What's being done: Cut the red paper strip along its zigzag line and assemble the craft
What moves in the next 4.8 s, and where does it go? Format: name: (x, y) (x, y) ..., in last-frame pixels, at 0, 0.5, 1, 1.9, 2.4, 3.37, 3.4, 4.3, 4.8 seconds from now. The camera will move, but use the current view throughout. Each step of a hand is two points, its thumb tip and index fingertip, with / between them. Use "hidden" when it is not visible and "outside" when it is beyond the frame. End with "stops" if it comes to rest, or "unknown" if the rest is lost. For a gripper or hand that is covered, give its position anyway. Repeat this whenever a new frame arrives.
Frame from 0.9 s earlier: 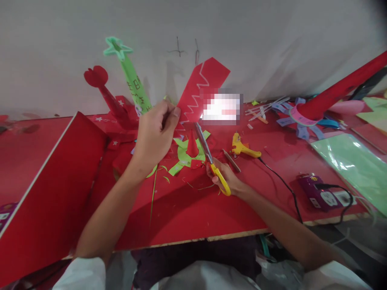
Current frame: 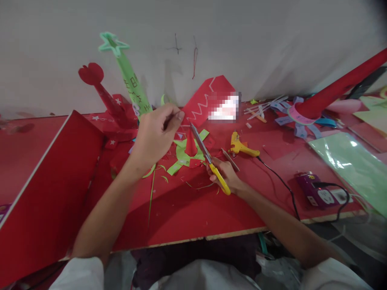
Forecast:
yellow-handled scissors: (209, 160) (205, 162) (205, 163) (204, 162) (204, 163) (204, 162) (204, 162) (203, 161) (225, 153)
red paper strip with zigzag line: (197, 111) (182, 124) (180, 126) (180, 131) (181, 132) (181, 134) (181, 134) (181, 133) (202, 126)
left hand: (182, 115)/(177, 127) (166, 119)/(160, 132) (166, 123)/(158, 134) (169, 126)/(163, 137) (169, 125)/(162, 136) (170, 128)/(159, 137) (170, 128)/(159, 137) (169, 127)/(160, 136) (196, 135)/(194, 133)
right hand: (207, 176)/(212, 173) (200, 180)/(211, 173) (200, 181)/(213, 173) (200, 179)/(213, 173) (202, 180)/(207, 172) (201, 177)/(216, 172) (201, 177)/(217, 172) (200, 177)/(213, 171) (205, 165)/(216, 162)

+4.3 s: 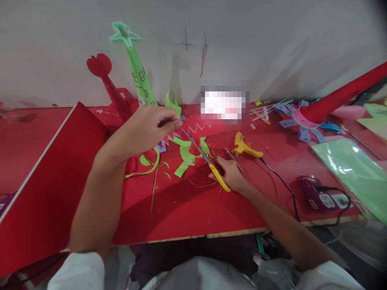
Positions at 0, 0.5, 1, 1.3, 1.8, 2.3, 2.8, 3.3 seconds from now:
yellow-handled scissors: (207, 160) (231, 152) (238, 146) (231, 151) (222, 154) (217, 157) (220, 156) (212, 154)
red paper strip with zigzag line: (189, 129) (211, 124) (211, 165) (209, 163) (204, 167) (202, 168) (200, 162) (196, 162)
curved green paper scrap: (154, 167) (154, 167) (154, 167) (146, 180) (164, 168) (157, 159) (161, 159) (161, 159)
flat red paper sheet: (132, 207) (132, 207) (132, 207) (132, 207) (138, 221) (133, 209) (146, 203) (146, 203)
left hand: (178, 122)/(169, 132) (204, 133)/(202, 130) (212, 162)/(204, 163) (180, 163)/(180, 156) (152, 180)/(149, 164) (148, 167)/(142, 153) (197, 158)/(196, 154) (195, 155)/(189, 164)
right hand: (203, 174)/(217, 170) (210, 164)/(220, 161) (212, 157)/(221, 157) (211, 158)/(221, 158) (207, 162)/(215, 161) (205, 164)/(214, 162) (202, 160)/(211, 159) (199, 162)/(205, 160)

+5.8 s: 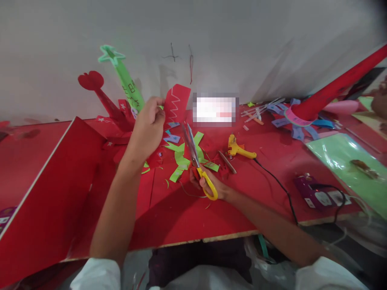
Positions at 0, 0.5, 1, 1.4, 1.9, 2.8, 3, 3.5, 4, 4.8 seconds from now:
yellow-handled scissors: (198, 165) (200, 163) (200, 163) (201, 164) (204, 161) (205, 160) (205, 160) (205, 160) (206, 160) (209, 157)
red paper strip with zigzag line: (174, 110) (181, 111) (185, 111) (201, 120) (209, 126) (209, 130) (209, 130) (210, 129) (210, 128) (207, 129)
left hand: (165, 109)/(170, 109) (172, 113)/(170, 119) (175, 109)/(176, 107) (188, 121)/(191, 112) (190, 130)/(199, 119) (190, 133)/(200, 115) (191, 132)/(199, 104) (191, 133)/(201, 101) (192, 133)/(202, 102) (199, 133)/(197, 135)

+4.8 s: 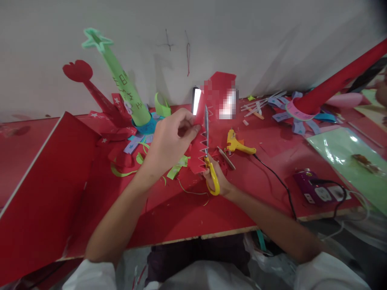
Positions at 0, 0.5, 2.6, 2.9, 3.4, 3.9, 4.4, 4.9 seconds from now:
red paper strip with zigzag line: (204, 123) (208, 120) (190, 95) (193, 100) (204, 114) (204, 115) (202, 115) (200, 116)
left hand: (196, 128)/(193, 130) (194, 123)/(193, 129) (180, 110)/(172, 121) (182, 112)/(177, 125) (186, 123)/(182, 132) stops

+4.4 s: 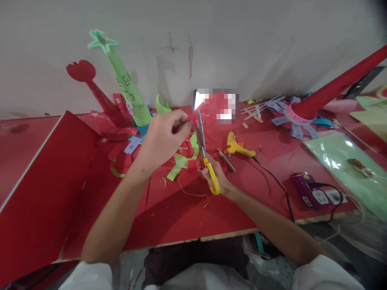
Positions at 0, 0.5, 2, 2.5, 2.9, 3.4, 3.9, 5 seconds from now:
yellow-handled scissors: (204, 155) (203, 155) hidden hidden hidden (198, 161) stops
red paper strip with zigzag line: (205, 118) (203, 118) (190, 105) (177, 98) (180, 120) (184, 125) (180, 124) (179, 124)
left hand: (188, 125)/(184, 134) (187, 124)/(185, 133) (182, 110)/(177, 120) (167, 102)/(161, 112) (169, 117)/(166, 125) (169, 123)/(165, 130) (166, 122)/(165, 127) (166, 122)/(167, 126)

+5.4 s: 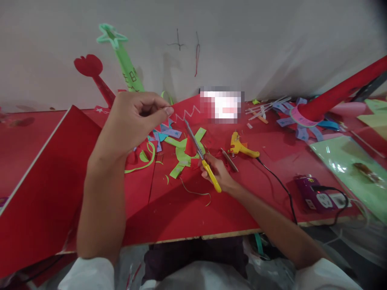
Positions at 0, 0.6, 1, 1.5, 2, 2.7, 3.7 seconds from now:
red paper strip with zigzag line: (181, 114) (181, 123) stops
left hand: (171, 111)/(170, 118) (168, 120)/(167, 123) stops

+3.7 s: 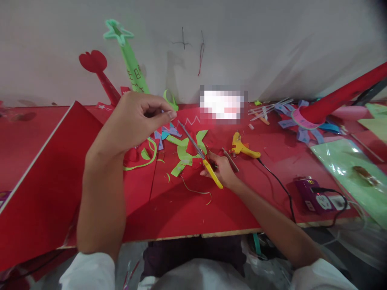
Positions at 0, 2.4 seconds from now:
yellow-handled scissors: (203, 157) (216, 151)
red paper strip with zigzag line: (187, 121) (215, 120)
left hand: (171, 116)/(174, 121) (209, 121)/(204, 123)
right hand: (195, 173)/(208, 167) (215, 166)/(201, 159)

